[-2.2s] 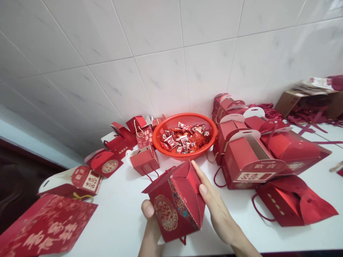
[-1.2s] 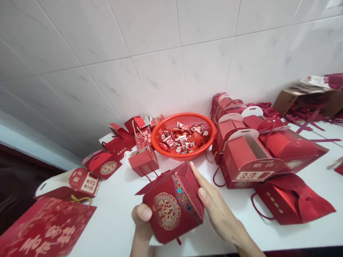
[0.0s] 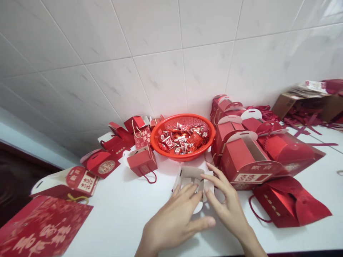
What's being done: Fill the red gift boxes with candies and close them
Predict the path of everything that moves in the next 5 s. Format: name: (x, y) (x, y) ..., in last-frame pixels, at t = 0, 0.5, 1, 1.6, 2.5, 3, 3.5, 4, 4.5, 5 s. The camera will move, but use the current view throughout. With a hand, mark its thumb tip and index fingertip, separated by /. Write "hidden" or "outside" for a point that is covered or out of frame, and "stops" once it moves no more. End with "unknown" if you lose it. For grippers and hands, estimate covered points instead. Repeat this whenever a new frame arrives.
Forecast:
red gift box with gold medallion: (192, 186) (183, 181) (182, 182) (178, 181) (179, 180) (179, 179) (179, 180) (179, 180) (179, 180) (189, 177)
left hand: (213, 221)/(212, 193) (180, 157)/(185, 149) (180, 143)/(187, 138) (191, 139)/(193, 137) (201, 132)/(200, 128) (189, 134)/(186, 129) (189, 125)/(190, 121) (201, 129)/(198, 131) (197, 136)/(194, 138) (202, 140)/(204, 140)
right hand: (205, 186)/(198, 176) (198, 183)/(196, 176) (198, 183)/(195, 176) (196, 183)/(193, 179) (196, 183)/(193, 179) (196, 183)/(192, 181) (196, 184)/(192, 181) (197, 183)/(193, 181) (196, 184)/(193, 181) (207, 176)/(204, 176)

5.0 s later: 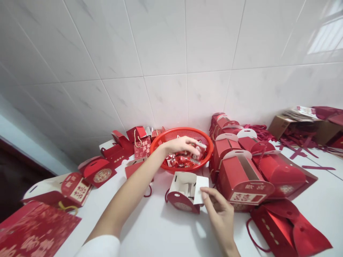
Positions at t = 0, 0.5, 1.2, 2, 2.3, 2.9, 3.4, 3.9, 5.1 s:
red gift box with gold medallion: (185, 193) (183, 200) (181, 202) (177, 200) (177, 199) (174, 198) (179, 200) (191, 230) outside
left hand: (199, 156)/(202, 155) (199, 178)/(201, 179) (189, 178)/(189, 178) (179, 198)/(185, 191) (179, 201)/(184, 177) (179, 201)/(175, 174) (178, 194)/(178, 184) (191, 210)/(192, 209) (214, 229)/(218, 222)
right hand: (203, 193)/(200, 193) (202, 193)/(200, 192) (203, 193)/(201, 192) (187, 208)/(184, 194) (183, 211)/(180, 198) (188, 200)/(185, 192) (179, 206)/(190, 184) (190, 242)/(195, 204) (314, 229)/outside

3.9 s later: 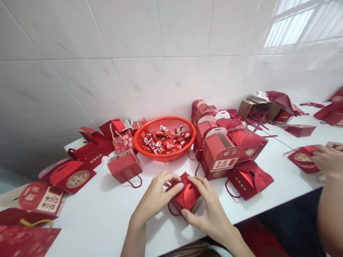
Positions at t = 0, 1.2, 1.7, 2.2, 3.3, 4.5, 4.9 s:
red gift box with gold medallion: (185, 196) (279, 172) (250, 178) stops
red gift box with cord handles: (124, 167) (124, 167) (124, 167) (124, 165) (162, 188) (166, 183) (165, 183)
left hand: (183, 184)/(183, 184) (203, 193)/(205, 188) (142, 164)/(144, 160) (117, 155)/(115, 155) (156, 182)/(163, 161) (150, 178)/(153, 167) (151, 144)/(152, 145)
right hand: (184, 208)/(186, 178) (265, 170)/(281, 152) (264, 171)/(298, 151) (224, 190)/(220, 182) (168, 187)/(164, 174) (174, 187)/(178, 163) (175, 191)/(177, 165)

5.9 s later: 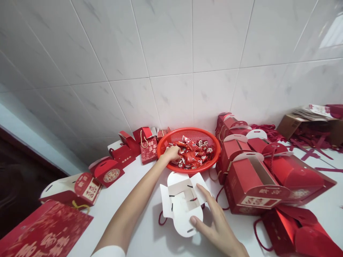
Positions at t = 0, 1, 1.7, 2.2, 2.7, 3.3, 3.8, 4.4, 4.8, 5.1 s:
red and white wrapped candies: hidden hidden (183, 149) (181, 148) (189, 201) stops
red wrapped candy: hidden hidden hidden hidden hidden hidden (180, 156) (182, 157) (181, 201) (181, 201)
left hand: (182, 158)/(180, 155) (180, 158)/(184, 151) (190, 155)/(184, 154) (189, 146)/(184, 153) (186, 159)/(188, 162) (180, 163)/(187, 155) (177, 164)/(182, 160) (182, 165)/(189, 160) (184, 175)/(190, 166) (168, 181)/(170, 183)

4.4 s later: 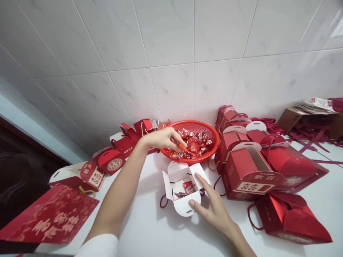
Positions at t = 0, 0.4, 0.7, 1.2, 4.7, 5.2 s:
red gift box with cord handles: (184, 188) (183, 188) (183, 190) (181, 188) (314, 217) (314, 217)
flat red gift bag with gold lettering: (52, 215) (52, 215) (52, 215) (52, 215) (43, 226) (47, 225)
red wrapped candy: (182, 148) (180, 187) (180, 187) hidden hidden hidden
left hand: (182, 153)/(188, 150) (184, 162)/(189, 155) (169, 168)/(170, 170) (173, 184)/(175, 188) (97, 169)/(71, 177) (101, 169)/(80, 176)
right hand: (192, 200)/(195, 174) (192, 199)/(195, 174) (193, 199)/(198, 174) (191, 207)/(193, 180) (210, 212)/(209, 197) (206, 206)/(203, 196)

